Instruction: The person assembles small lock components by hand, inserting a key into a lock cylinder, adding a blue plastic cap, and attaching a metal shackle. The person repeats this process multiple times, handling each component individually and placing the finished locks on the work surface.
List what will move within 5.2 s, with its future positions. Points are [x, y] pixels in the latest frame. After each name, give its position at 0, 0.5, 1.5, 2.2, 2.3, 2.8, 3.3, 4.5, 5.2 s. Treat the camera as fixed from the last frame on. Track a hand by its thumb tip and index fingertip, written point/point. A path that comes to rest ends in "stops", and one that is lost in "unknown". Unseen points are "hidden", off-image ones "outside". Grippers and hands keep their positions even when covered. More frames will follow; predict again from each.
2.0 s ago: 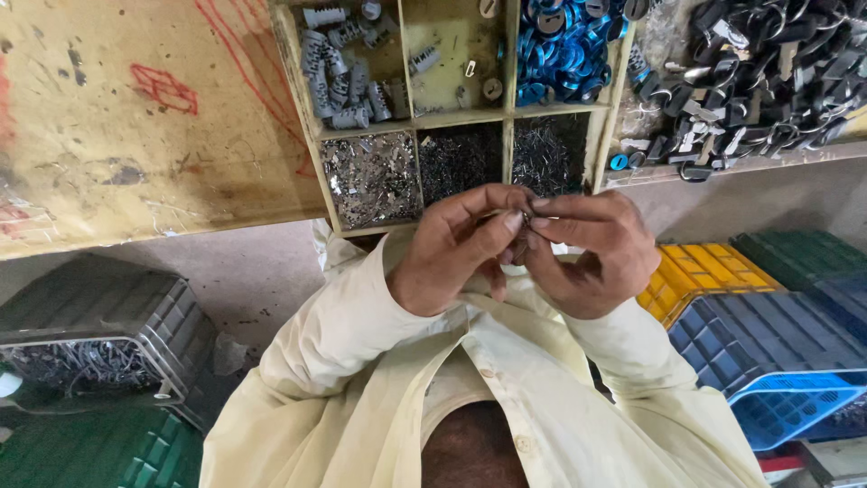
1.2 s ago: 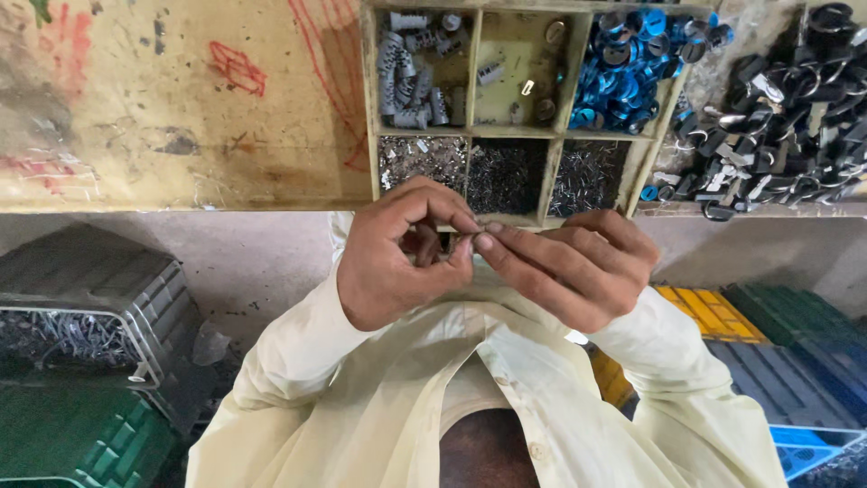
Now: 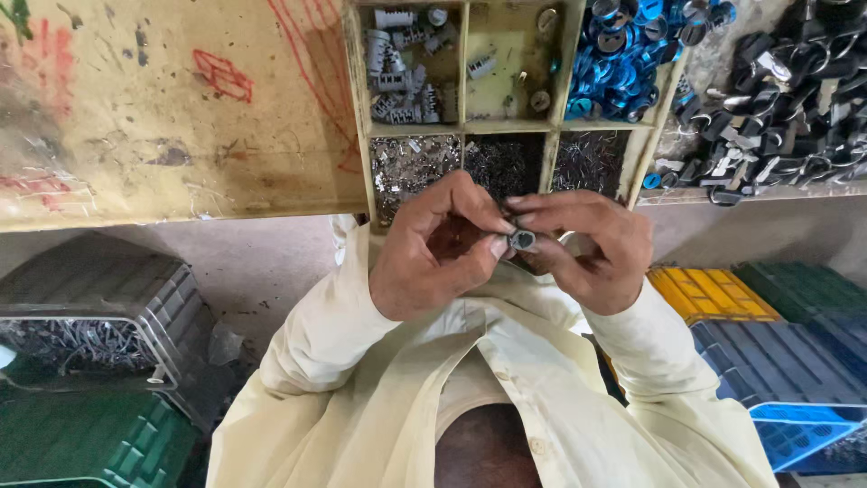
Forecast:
grey lock cylinder: [522, 240] [498, 223] [513, 231] [550, 213] [558, 225] [529, 219] [516, 253] [514, 237] [481, 217]
blue lock cap: hidden hidden [667, 182] [615, 152] [572, 204] [537, 209] [522, 254] [528, 240] [492, 215]
black keys on a ring with attached cylinder: hidden hidden hidden hidden hidden hidden hidden [635, 216] [529, 189]
tiny metal shutter plate with spring: [507, 239] [491, 227] hidden hidden hidden hidden hidden hidden hidden
left hand: [492, 249]/[485, 234] [496, 247]/[471, 226] [502, 256]/[519, 228] [539, 241]/[551, 176] [540, 249]/[563, 200] [515, 241]/[522, 205] [517, 275]/[530, 246] [515, 251]/[533, 228] [487, 231]/[489, 204]
right hand: [530, 233]/[535, 215] [534, 229]/[519, 219] [681, 160]/[693, 158] [619, 169]/[635, 145] [589, 207]/[603, 175] [559, 218]/[569, 201] [543, 254]/[544, 246] [625, 243]/[660, 224] [527, 237]/[553, 213]

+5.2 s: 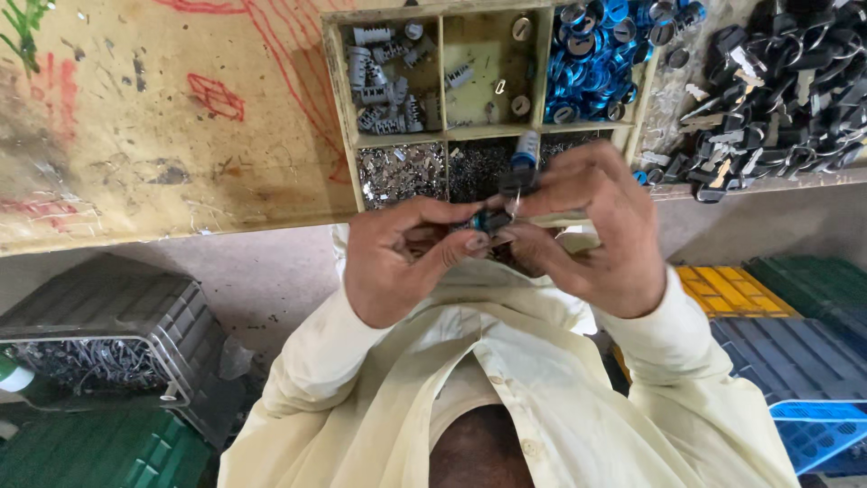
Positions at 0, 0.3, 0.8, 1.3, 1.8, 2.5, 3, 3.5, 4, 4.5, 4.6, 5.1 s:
black keys on a ring with attached cylinder: [512, 194] [529, 118] hidden hidden hidden hidden hidden hidden hidden hidden hidden hidden
grey lock cylinder: hidden hidden hidden hidden hidden hidden hidden hidden hidden hidden [369, 105] [519, 236]
tiny metal shutter plate with spring: hidden hidden [428, 238] [468, 224] [492, 237] [497, 231] [560, 231] [555, 207] [497, 243] [410, 230] [403, 227] [497, 242]
left hand: [475, 237]/[476, 210] [430, 253]/[413, 225] [416, 257]/[408, 241] [456, 232]/[461, 214] [478, 241]/[486, 224] [489, 244]/[491, 229] [548, 244]/[555, 231] [535, 217]/[556, 213] [488, 263]/[489, 243] [396, 238]/[396, 226] [395, 233]/[389, 217] [482, 246]/[477, 232]
right hand: [513, 241]/[536, 217] [528, 174]/[544, 131] [494, 219]/[502, 206] [510, 230]/[510, 219] [516, 238]/[516, 229] [573, 191]/[578, 188] [605, 222]/[618, 212] [570, 215]/[589, 215] [506, 247]/[512, 246] [374, 118]/[354, 73] [369, 111]/[358, 84] [532, 239]/[552, 226]

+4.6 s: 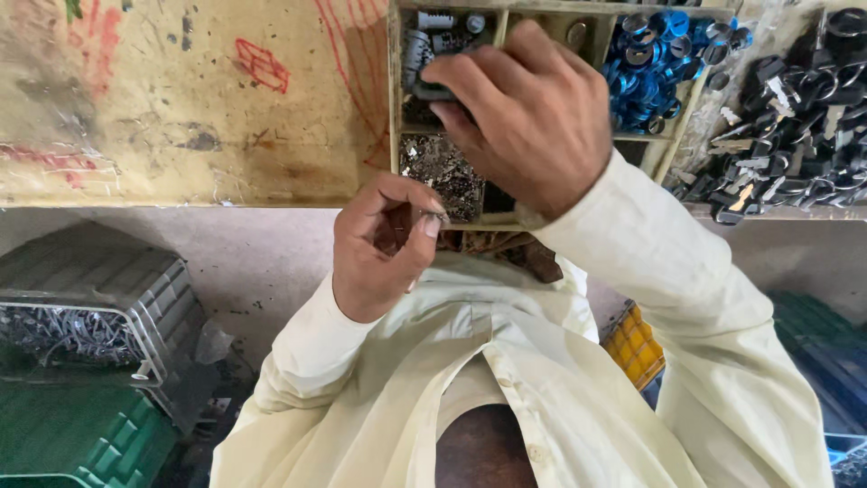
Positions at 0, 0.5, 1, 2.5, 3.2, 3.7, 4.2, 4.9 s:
grey lock cylinder: [433, 89] [551, 239] [532, 240] [560, 235] [541, 219] [540, 275] [572, 267] [571, 250]
blue lock cap: hidden hidden hidden [617, 160] [563, 236] [545, 283] [589, 276] [588, 258]
tiny metal shutter plate with spring: [440, 217] [538, 241] [520, 238] hidden hidden hidden hidden hidden
left hand: [431, 222]/[428, 206] [524, 242]/[518, 229] [514, 253]/[499, 235] [546, 258]/[568, 219] [530, 252]/[552, 219] [534, 306]/[556, 266] [566, 291]/[589, 261] [571, 269]/[592, 241]
right hand: [429, 97]/[430, 67] [563, 243]/[586, 231] [543, 237]/[547, 218] [627, 164]/[650, 161] [561, 250]/[579, 227] [559, 290]/[570, 274] [789, 130]/[812, 93] [677, 196]/[711, 161]

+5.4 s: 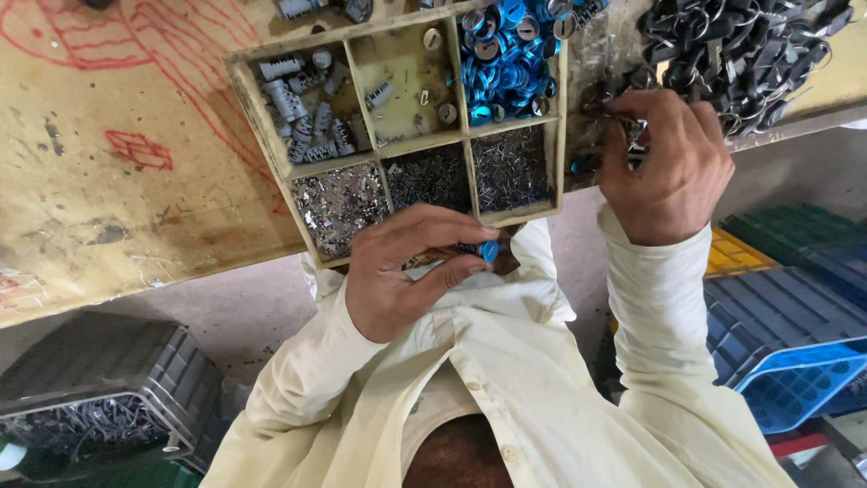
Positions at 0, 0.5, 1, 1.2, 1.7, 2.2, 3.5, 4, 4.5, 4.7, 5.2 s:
grey lock cylinder: [470, 248] [471, 251] [455, 251] [456, 252] [439, 235] hidden hidden hidden hidden hidden hidden
blue lock cap: [489, 251] [489, 252] [470, 254] [471, 254] [450, 233] [475, 260] hidden hidden hidden hidden hidden
black keys on a ring: [630, 131] [636, 94] [502, 219] [524, 217] [466, 218] [472, 241] hidden hidden hidden hidden hidden
tiny metal shutter plate with spring: hidden hidden hidden hidden hidden hidden hidden [349, 241] [388, 252] [431, 243] [434, 242]
left hand: [477, 265]/[486, 233] [473, 269]/[483, 239] [449, 266]/[466, 238] [451, 266]/[468, 241] [442, 251]/[440, 225] [454, 251]/[471, 255] [344, 233]/[333, 227] [346, 251]/[326, 245] [378, 266]/[379, 248] [419, 258]/[425, 241] [416, 253]/[418, 235]
right hand: [626, 123]/[632, 118] [643, 119]/[671, 99] [517, 240]/[544, 209] [536, 248]/[570, 214] [501, 232]/[505, 215] [488, 261]/[497, 236] [591, 124]/[588, 115] [422, 218]/[421, 207] [455, 237]/[454, 223] [466, 245]/[461, 235] [453, 248]/[455, 235]

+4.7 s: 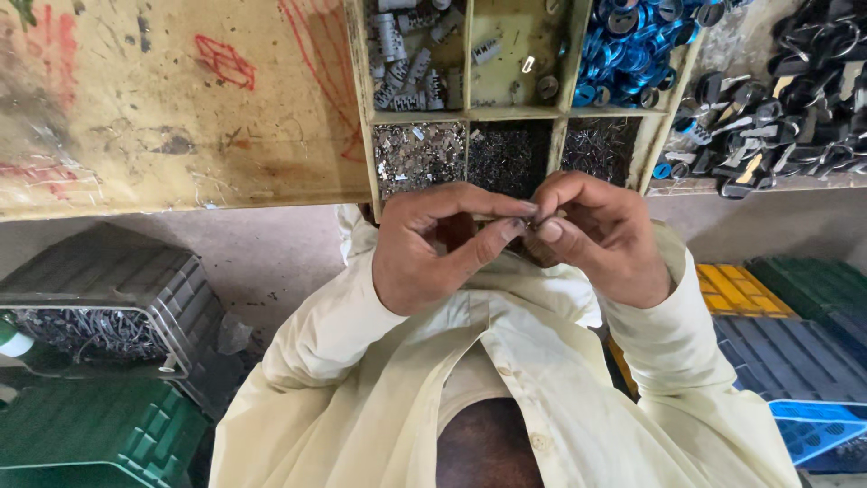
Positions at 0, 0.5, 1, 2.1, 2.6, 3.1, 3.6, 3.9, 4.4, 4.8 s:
grey lock cylinder: hidden hidden hidden hidden hidden hidden [523, 211] [523, 222] [505, 205] [530, 258]
tiny metal shutter plate with spring: [524, 220] [522, 219] [522, 233] [516, 212] [430, 213] [413, 196] [499, 219] [509, 220] [495, 209] hidden
left hand: [507, 232]/[518, 216] [509, 227]/[516, 208] [509, 242]/[520, 227] [504, 225]/[509, 211] [418, 220]/[420, 208] [407, 205]/[401, 186] [483, 222]/[479, 207] [500, 234]/[487, 218] [499, 229]/[475, 213] [511, 279]/[520, 246]
right hand: [550, 230]/[546, 218] [534, 230]/[538, 217] [585, 180]/[598, 176] [520, 218]/[537, 218] [448, 119]/[443, 104] [398, 43]/[370, 26] [537, 224]/[549, 196] [528, 224]/[539, 205] [528, 213]/[527, 200] [508, 260]/[543, 268]

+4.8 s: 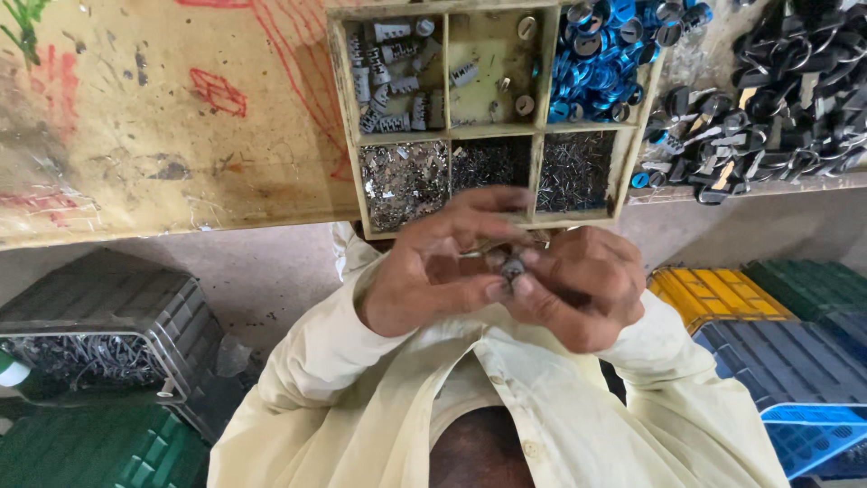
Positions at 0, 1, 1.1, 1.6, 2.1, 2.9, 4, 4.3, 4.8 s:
grey lock cylinder: [512, 268] [519, 232] [519, 232] [511, 268] [523, 259] hidden hidden hidden hidden
blue lock cap: hidden [529, 220] [529, 219] [520, 272] [542, 265] [475, 240] hidden hidden hidden
black keys on a ring: hidden hidden hidden hidden [713, 120] [480, 216] hidden hidden hidden
tiny metal shutter plate with spring: hidden hidden hidden hidden hidden hidden [430, 201] [434, 236] [509, 228]
left hand: [495, 290]/[502, 257] [510, 249]/[525, 212] [501, 252]/[515, 214] [510, 293]/[516, 260] [527, 287]/[544, 248] [466, 249]/[460, 232] [417, 211]/[398, 188] [419, 233]/[426, 220] [492, 234]/[504, 217]
right hand: [492, 271]/[523, 278] [546, 234]/[563, 210] [547, 230]/[560, 209] [536, 270]/[543, 251] [710, 123]/[746, 111] [496, 252]/[512, 222] [494, 207]/[500, 195] [517, 213]/[522, 198] [531, 233]/[529, 220]

